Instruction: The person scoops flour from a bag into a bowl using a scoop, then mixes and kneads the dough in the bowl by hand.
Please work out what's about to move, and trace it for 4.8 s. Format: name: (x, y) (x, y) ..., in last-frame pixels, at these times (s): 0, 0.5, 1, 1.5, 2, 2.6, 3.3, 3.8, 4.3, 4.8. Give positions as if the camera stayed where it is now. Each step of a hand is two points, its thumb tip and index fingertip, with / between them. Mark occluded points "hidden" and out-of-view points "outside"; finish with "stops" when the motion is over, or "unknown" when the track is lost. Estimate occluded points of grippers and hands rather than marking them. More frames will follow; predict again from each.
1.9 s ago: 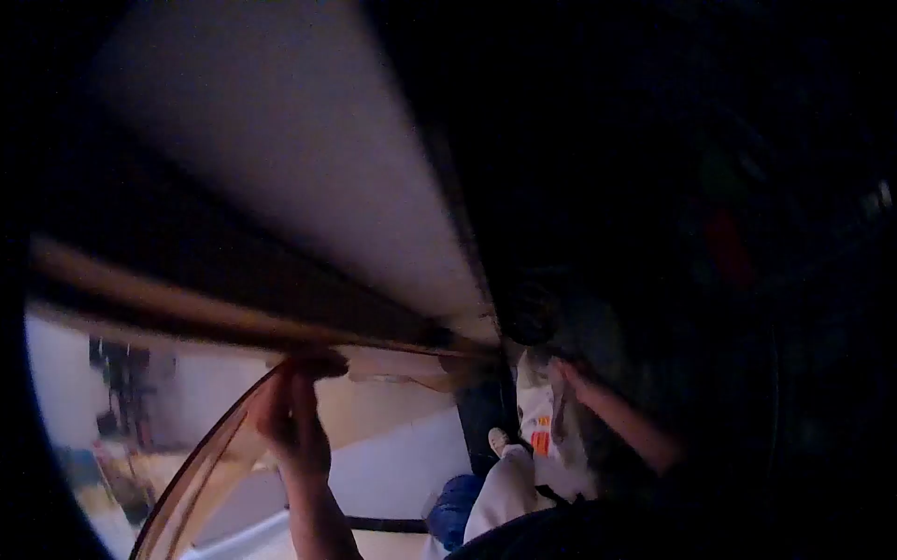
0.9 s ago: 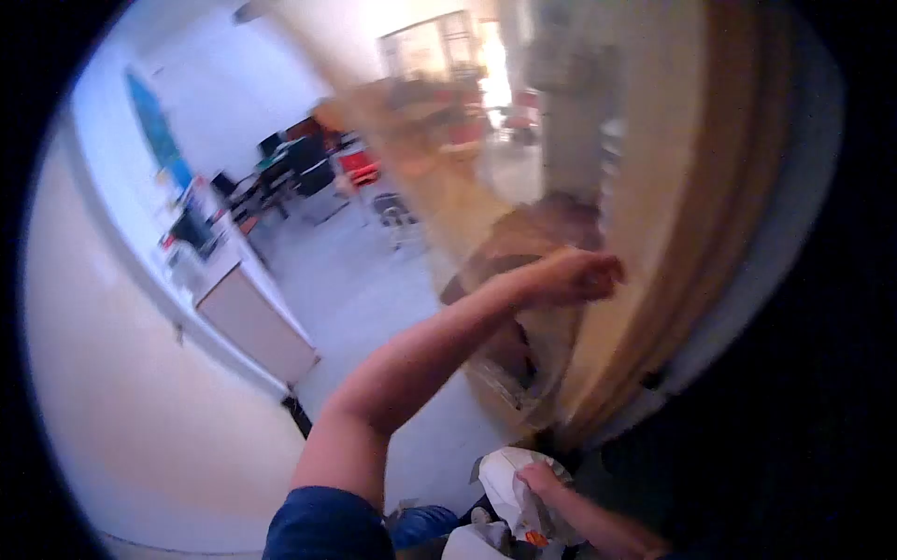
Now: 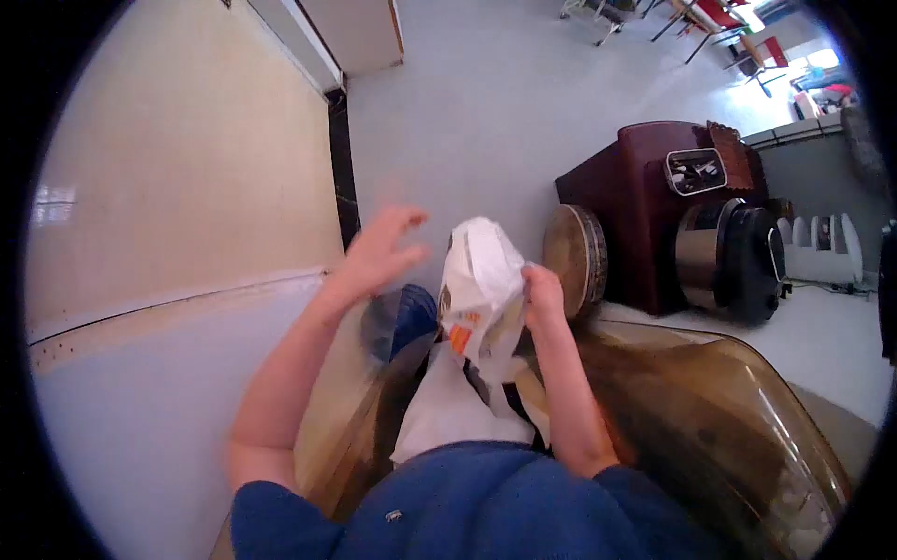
white flour bag: (481, 291) (540, 186) (571, 128) (592, 61) (624, 20) (699, 25) (758, 59) (785, 75) (803, 94) (818, 115)
metal scoop: hidden hidden hidden (602, 44) (636, 10) (708, 18) (763, 53) (790, 71) (807, 90) (821, 112)
left hand: (429, 253)/(423, 217) (543, 208)/(531, 203) (551, 143)/(540, 149) (581, 19)/(575, 26) outside (703, 0)/outside (762, 40)/(760, 41) (790, 61)/(789, 61) (809, 82)/(808, 82) (821, 104)/(820, 105)
right hand: (520, 268)/(517, 273) (575, 167)/(567, 168) (612, 98)/(608, 101) (643, 63)/(640, 61) (659, 25)/(657, 25) (724, 40)/(722, 39) (774, 73)/(773, 73) (796, 87)/(796, 86) (812, 107)/(811, 106) (826, 125)/(826, 124)

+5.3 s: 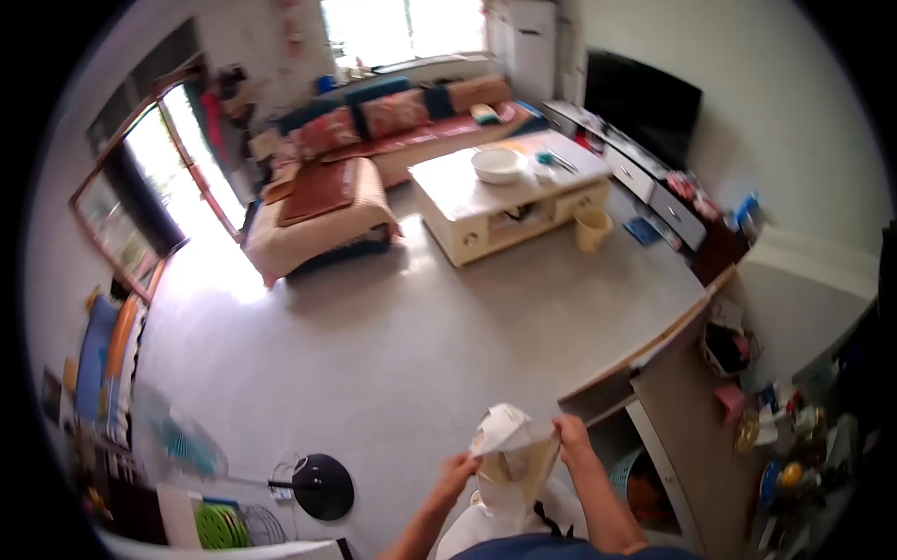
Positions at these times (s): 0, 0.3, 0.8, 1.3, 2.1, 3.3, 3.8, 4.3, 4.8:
white flour bag: (512, 455) (519, 347) (536, 240) (543, 212) (550, 223) stops
metal scoop: (516, 462) (526, 340) (538, 229) (545, 203) (551, 214) (550, 226) (554, 225) (553, 230) (549, 237)
large white bowl with blue rim: (498, 165) (498, 165) (498, 165) (498, 165) (498, 165) (498, 165) (508, 177) (500, 188) (503, 185)
left hand: (481, 458)/(486, 464) (493, 320)/(495, 330) (513, 219)/(513, 226) (528, 189)/(526, 193) (540, 197)/(538, 199) (519, 179)/(517, 191) (502, 188)/(502, 189) (488, 194)/(488, 198) (544, 208)/(539, 206)
right hand: (555, 421)/(556, 426) (552, 321)/(553, 323) (560, 222)/(559, 222) (565, 207)/(563, 207) (569, 224)/(568, 228) (553, 227)/(554, 229) (559, 227)/(561, 229) (557, 233)/(560, 236) (555, 239)/(557, 243)

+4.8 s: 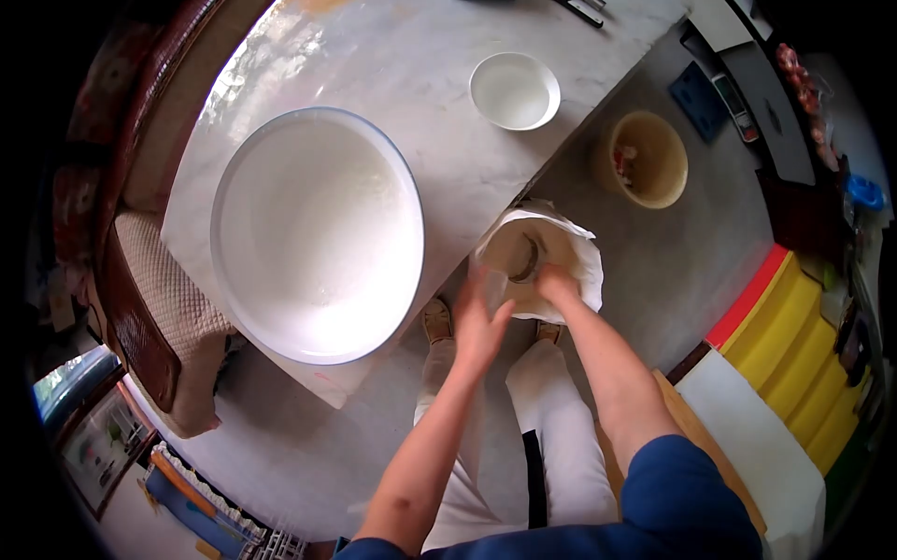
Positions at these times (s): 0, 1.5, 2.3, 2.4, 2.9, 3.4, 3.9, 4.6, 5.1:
white flour bag: (537, 260) (533, 266) (538, 270) (537, 271) (540, 274) (535, 291) stops
metal scoop: (523, 258) (524, 262) (545, 276) (546, 275) (550, 284) (536, 321) (321, 309) (296, 296) (277, 310)
left hand: (506, 305)/(485, 275) (487, 289)/(492, 243) (476, 296)/(484, 254) (477, 298)/(484, 256) (479, 302)/(482, 262) (459, 360)/(445, 324) (302, 357)/(285, 337) (305, 325)/(313, 307) (308, 304)/(333, 287)
right hand: (541, 282)/(545, 277) (538, 281)/(544, 274) (581, 315)/(591, 313) (582, 315)/(593, 313) (590, 320)/(598, 314) (604, 379)/(623, 369) (374, 360)/(407, 353) (330, 336)/(359, 316) (303, 337)/(329, 328)

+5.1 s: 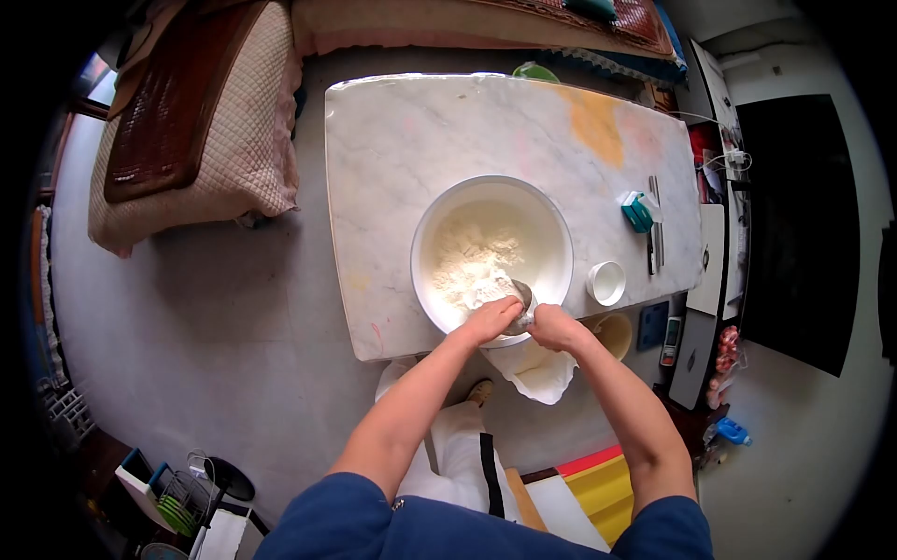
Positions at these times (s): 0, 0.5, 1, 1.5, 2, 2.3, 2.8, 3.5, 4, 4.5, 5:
white flour bag: (535, 368) (535, 368) (535, 368) (535, 368) (545, 360) (539, 358) (540, 355) (535, 356) (553, 358) (553, 360) (544, 364)
metal scoop: (505, 298) (522, 301) (569, 353) (557, 381) (536, 361) (533, 363) (527, 359) (523, 352) (535, 357) (548, 374) (572, 385)
left hand: (517, 309)/(519, 308) (468, 290)/(473, 274) (474, 311)/(485, 291) (553, 359)/(563, 350) (529, 382)/(532, 378) (522, 384)/(520, 381) (529, 393)/(525, 383) (517, 391)/(517, 389) (533, 373)/(536, 353) (532, 364)/(536, 343) (544, 372)/(542, 353)
right hand: (530, 327)/(540, 332) (559, 323)/(558, 322) (595, 392)/(597, 389) (561, 398)/(558, 395) (538, 379)/(536, 377) (539, 380)/(537, 380) (531, 373)/(531, 376) (526, 361)/(526, 362) (541, 381)/(542, 382) (556, 405)/(557, 405) (590, 422)/(591, 419)

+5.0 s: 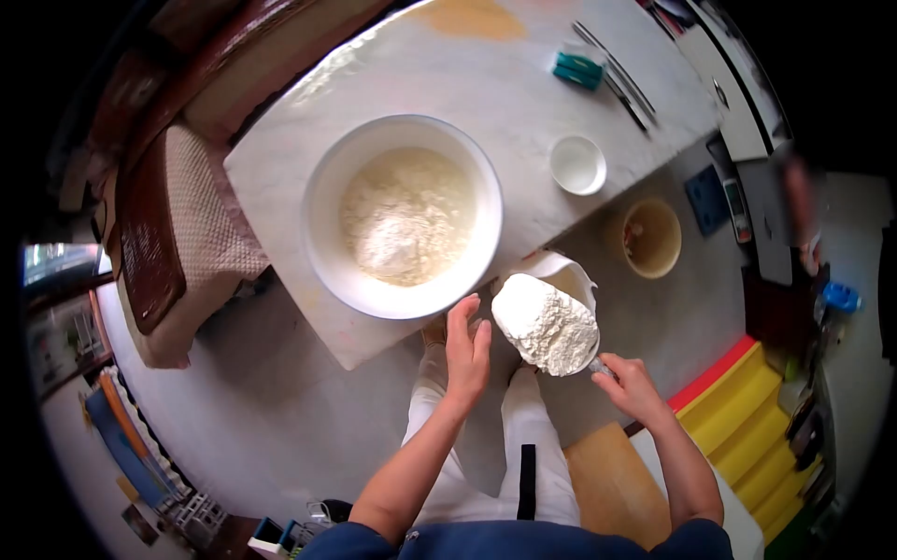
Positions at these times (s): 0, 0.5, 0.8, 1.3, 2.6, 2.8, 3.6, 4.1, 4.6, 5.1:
metal scoop: (549, 326) (396, 250) (355, 234) (344, 231) (582, 324) (572, 314) (542, 305) (533, 300) (525, 297) (537, 296)
left hand: (484, 325)/(473, 299) (402, 296)/(405, 276) (370, 262)/(368, 249) (373, 258)/(377, 250) (450, 295)/(453, 265) (514, 308)/(523, 283) (511, 289)/(514, 278) (520, 275)/(518, 275) (521, 274)/(519, 273) (514, 264)/(512, 262)
right hand: (596, 375)/(601, 368) (443, 278)/(452, 278) (392, 260)/(401, 267) (361, 251)/(379, 250) (627, 362)/(626, 354) (597, 338)/(596, 336) (554, 323)/(558, 321) (547, 319)/(551, 318) (535, 310)/(536, 309) (560, 329)/(561, 333)

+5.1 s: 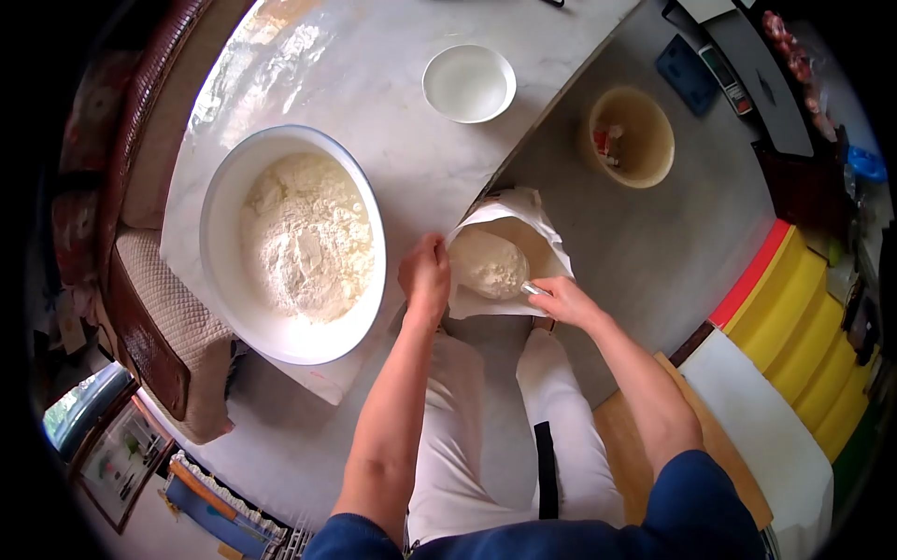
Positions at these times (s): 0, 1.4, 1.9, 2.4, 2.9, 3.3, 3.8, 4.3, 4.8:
metal scoop: (492, 266) (535, 298) (297, 332) (210, 312) (194, 314) (209, 311) (520, 328) (533, 244) (525, 246)
left hand: (439, 244)/(438, 240) (461, 291)/(473, 277) (311, 372)/(331, 343) (234, 359)/(231, 341) (257, 343)/(258, 331) (272, 340)/(269, 328) (414, 329)/(409, 310) (481, 295)/(466, 265) (450, 249)/(448, 246)
right hand: (534, 299)/(539, 302) (592, 354)/(592, 354) (362, 390)/(382, 376) (223, 335)/(235, 325) (200, 337)/(214, 331) (224, 344)/(242, 329) (569, 376)/(579, 367) (541, 273)/(544, 268) (536, 266)/(539, 263)

